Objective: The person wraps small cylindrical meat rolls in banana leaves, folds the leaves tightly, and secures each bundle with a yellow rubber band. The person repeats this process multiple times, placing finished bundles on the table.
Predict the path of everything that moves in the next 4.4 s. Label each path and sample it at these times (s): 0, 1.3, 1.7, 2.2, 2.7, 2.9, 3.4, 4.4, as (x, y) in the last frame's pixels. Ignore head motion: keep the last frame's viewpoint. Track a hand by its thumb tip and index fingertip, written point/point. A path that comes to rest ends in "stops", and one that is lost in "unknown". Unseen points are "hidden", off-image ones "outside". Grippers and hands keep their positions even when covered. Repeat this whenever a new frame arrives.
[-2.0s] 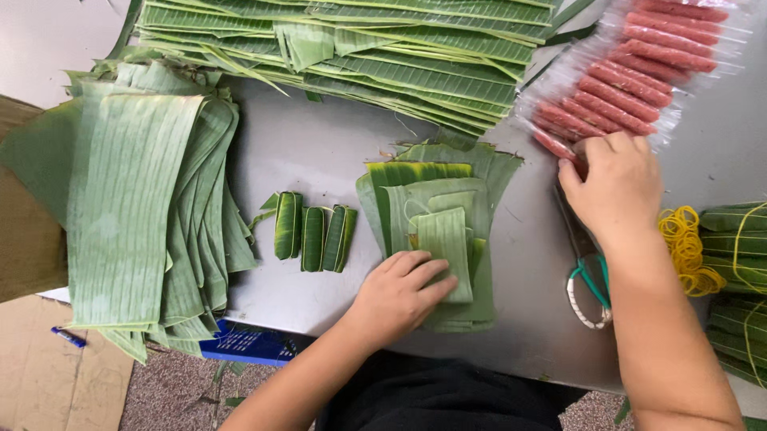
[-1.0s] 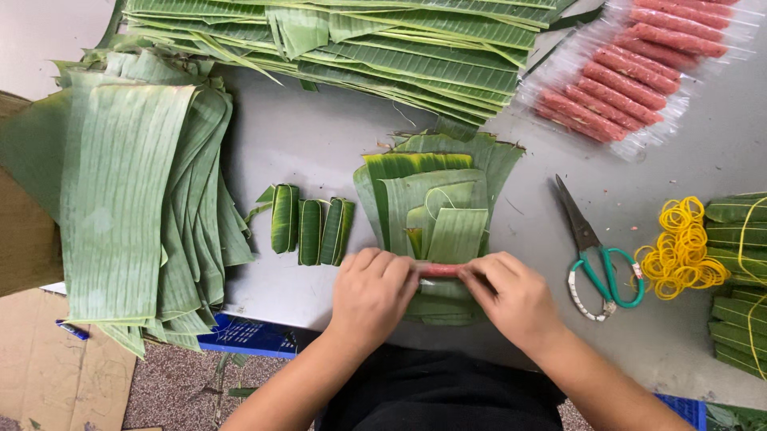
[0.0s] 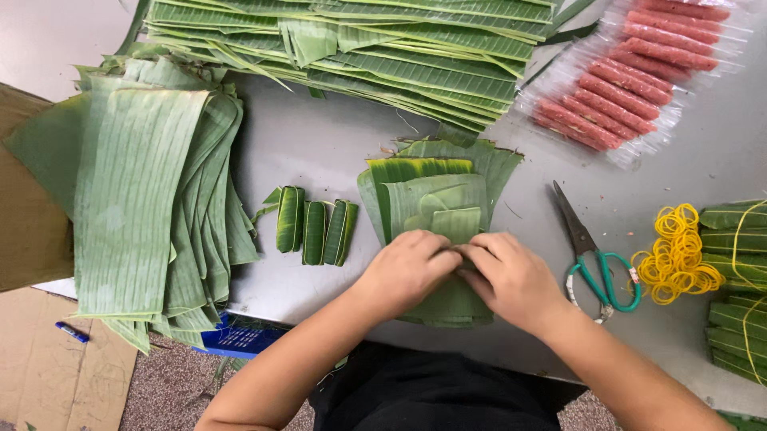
small folded pale banana leaf: (455, 227) (441, 246) (446, 240) hidden hidden hidden hidden hidden
banana leaf wrapper: (435, 221) (435, 221) (435, 231) (429, 238) (425, 222) (423, 206) (429, 214) (546, 259)
left hand: (445, 271)/(451, 255) (445, 307)/(442, 272) (438, 257)/(434, 249) (437, 265)/(435, 244) (431, 242)/(428, 222) (429, 223)/(426, 199) (440, 235)/(431, 199) (477, 337)/(465, 231)
right hand: (465, 273)/(463, 250) (474, 277)/(453, 254) (464, 261)/(460, 240) (451, 265)/(448, 239) (443, 242)/(439, 213) (444, 225)/(439, 205) (455, 236)/(449, 198) (485, 321)/(473, 259)

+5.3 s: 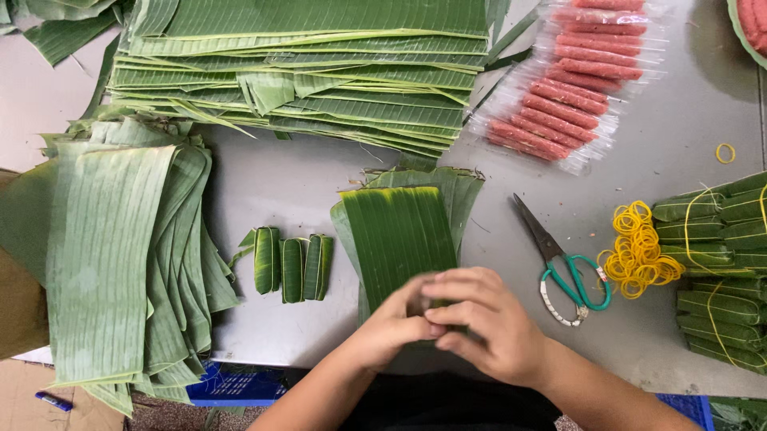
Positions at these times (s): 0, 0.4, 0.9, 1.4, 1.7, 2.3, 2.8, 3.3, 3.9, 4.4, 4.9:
banana leaf wrapper: (439, 311) (466, 317) (482, 312) (466, 308) (463, 285) (454, 294) (453, 293) (435, 303) (424, 276) (414, 281) (440, 282)
yellow rubber band: hidden hidden hidden (640, 222) (534, 235) (634, 225) (624, 243) (463, 303) (422, 280) (460, 262) (434, 289)
left hand: (444, 333)/(451, 283) (446, 353)/(468, 285) (478, 354)/(466, 277) (467, 364)/(444, 267) (462, 343)/(453, 243) (455, 347)/(450, 250) (456, 345)/(449, 251) (435, 358)/(448, 262) (426, 321)/(424, 241) (446, 307)/(391, 253) (458, 326)/(429, 238)
right hand: (445, 332)/(440, 301) (474, 300)/(461, 292) (557, 251)/(556, 237) (640, 226)/(644, 223) (559, 236)/(562, 230) (637, 231)/(642, 235) (625, 252)/(630, 244) (479, 277)/(464, 282) (441, 327)/(443, 322) (477, 278)/(458, 236) (457, 320)/(437, 278)

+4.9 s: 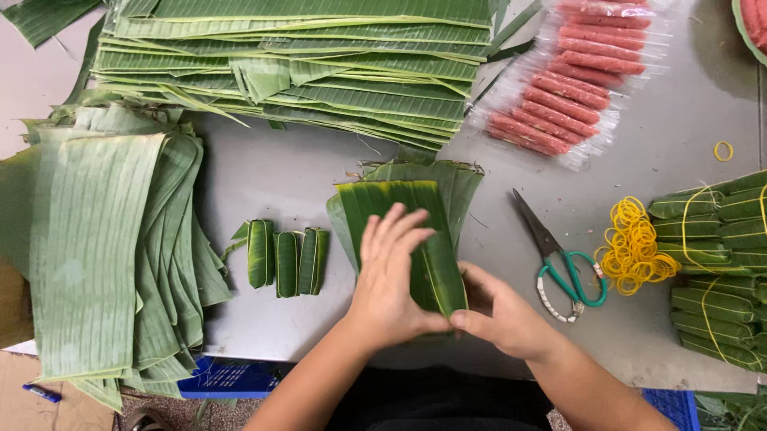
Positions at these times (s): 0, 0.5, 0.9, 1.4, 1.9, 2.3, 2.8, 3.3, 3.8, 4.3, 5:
banana leaf wrapper: (445, 281) (390, 344) (242, 234) (224, 243) stops
dark yellow-edged banana leaf piece: (401, 221) (401, 221) (400, 252) (422, 239) (447, 259) (383, 185) (396, 175) stops
pale banana leaf wrapper: hidden (459, 191) (459, 191) (481, 208) (478, 234) (424, 263) (413, 268) stops
large glossy banana leaf: (326, 11) (326, 11) (326, 11) (326, 11) (326, 11) (326, 11) (326, 11) outside outside (435, 119) (447, 148)
left hand: (458, 323)/(431, 234) (376, 382)/(394, 279) (299, 311)/(305, 253) (389, 272)/(380, 233) (402, 280)/(401, 246) (370, 274)/(350, 237) (384, 278)/(355, 230) (410, 352)/(417, 280) (422, 344)/(401, 263) (337, 200)/(346, 181) (366, 225)/(380, 208)
right hand: (457, 316)/(436, 273) (441, 320)/(428, 309) (420, 334)/(408, 303) (468, 308)/(456, 282) (472, 288)/(463, 275) (471, 258)/(471, 237) (454, 272)/(465, 238) (438, 12)/outside (474, 21)/(462, 13) (618, 140)/(626, 123) (445, 263)/(430, 258)

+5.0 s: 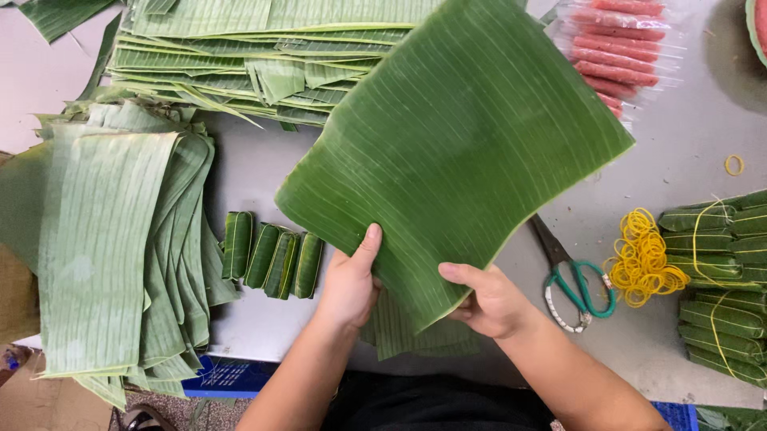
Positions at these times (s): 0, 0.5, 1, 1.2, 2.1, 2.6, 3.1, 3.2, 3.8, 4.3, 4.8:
pink meat roll in plastic: (526, 147) (526, 147) (526, 147) (526, 147) (526, 147) (526, 147) (526, 147) (526, 147) (528, 140) (495, 198) (437, 289)
large glossy banana leaf: (455, 156) (467, 152) (456, 138) (483, 131) (587, 92) (424, 56) (432, 80) stops
narrow banana leaf strip: hidden (314, 219) (345, 244) (287, 223) (120, 254) (172, 287) (408, 295) (419, 297) (431, 270) (429, 274) (439, 265)
left hand: (373, 228)/(386, 212) (335, 230)/(367, 211) (339, 228)/(347, 214) (292, 216)/(314, 196) (87, 263)/(83, 216) (253, 307)/(300, 294) (398, 267)/(413, 260) (407, 268)/(416, 258) (422, 320)/(438, 293) (436, 320)/(433, 294) (398, 291)/(390, 297)
right hand: (449, 269)/(434, 263) (431, 293)/(427, 301) (493, 258)/(490, 288) (512, 269)/(505, 302) (668, 180)/(620, 196) (361, 114)/(312, 138) (430, 351)/(408, 320) (458, 291)/(451, 266) (545, 157)/(557, 142) (512, 228)/(519, 216) (464, 298)/(466, 307)

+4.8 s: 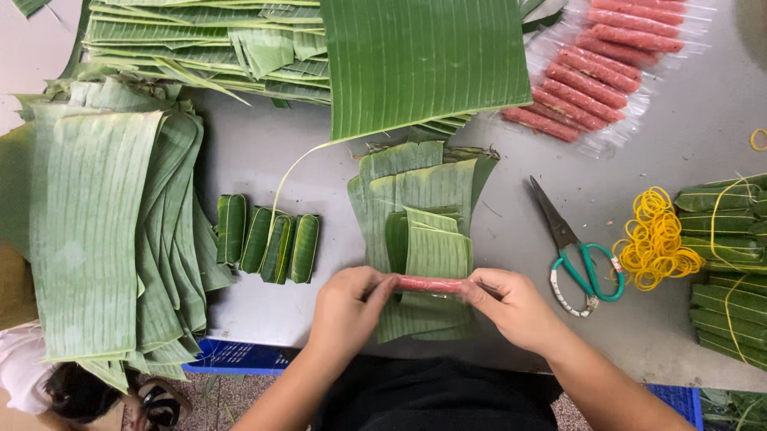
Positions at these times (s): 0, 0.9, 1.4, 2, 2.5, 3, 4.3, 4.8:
pale banana leaf wrapper: (422, 195) (422, 195) (422, 195) (422, 195) (422, 195) (424, 233) (415, 259) (415, 281)
narrow banana leaf strip: (435, 254) (435, 235) (420, 232) (416, 260) (417, 266) (434, 257) hidden hidden
left hand: (392, 282)/(384, 287) (425, 277)/(426, 258) (419, 282)/(414, 267) (409, 288)/(409, 275) (411, 258)/(402, 252) (420, 266)/(419, 248) (422, 272)/(422, 231) (441, 283)/(416, 232)
right hand: (461, 289)/(464, 297) (449, 281)/(447, 258) (447, 263)/(433, 240) (439, 287)/(436, 262) (433, 285)/(426, 257) (434, 273)/(434, 247) (442, 258)/(426, 215) (436, 333)/(415, 287)

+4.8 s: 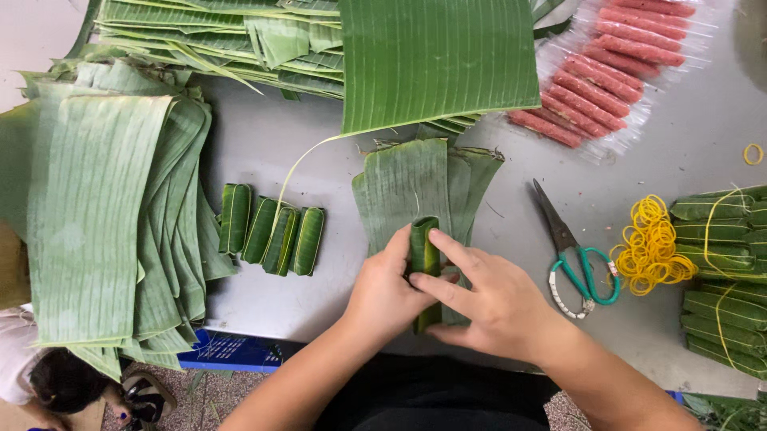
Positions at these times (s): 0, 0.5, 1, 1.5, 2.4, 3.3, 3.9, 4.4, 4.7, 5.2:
pale banana leaf wrapper: (424, 273) (446, 289) (459, 315) (451, 301) (491, 325) (471, 318) (440, 266) (380, 228) (428, 305) (447, 293)
yellow rubber band: hidden hidden hidden hidden hidden (497, 268) (437, 264) (431, 273) (455, 269) (472, 309)
left hand: (446, 278)/(423, 227) (440, 341)/(440, 225) (439, 323)/(457, 271) (448, 321)/(455, 257) (474, 351)/(486, 277) (464, 376)/(468, 251) (441, 311)/(421, 215) (413, 272)/(355, 193) (456, 321)/(395, 271) (458, 344)/(441, 228)
right hand: (439, 328)/(422, 280) (452, 333)/(444, 266) (450, 325)/(439, 303) (453, 323)/(449, 281) (494, 291)/(480, 282) (494, 273)/(492, 263) (456, 322)/(467, 321) (503, 312)/(465, 313) (456, 282)/(436, 239) (469, 312)/(439, 268)

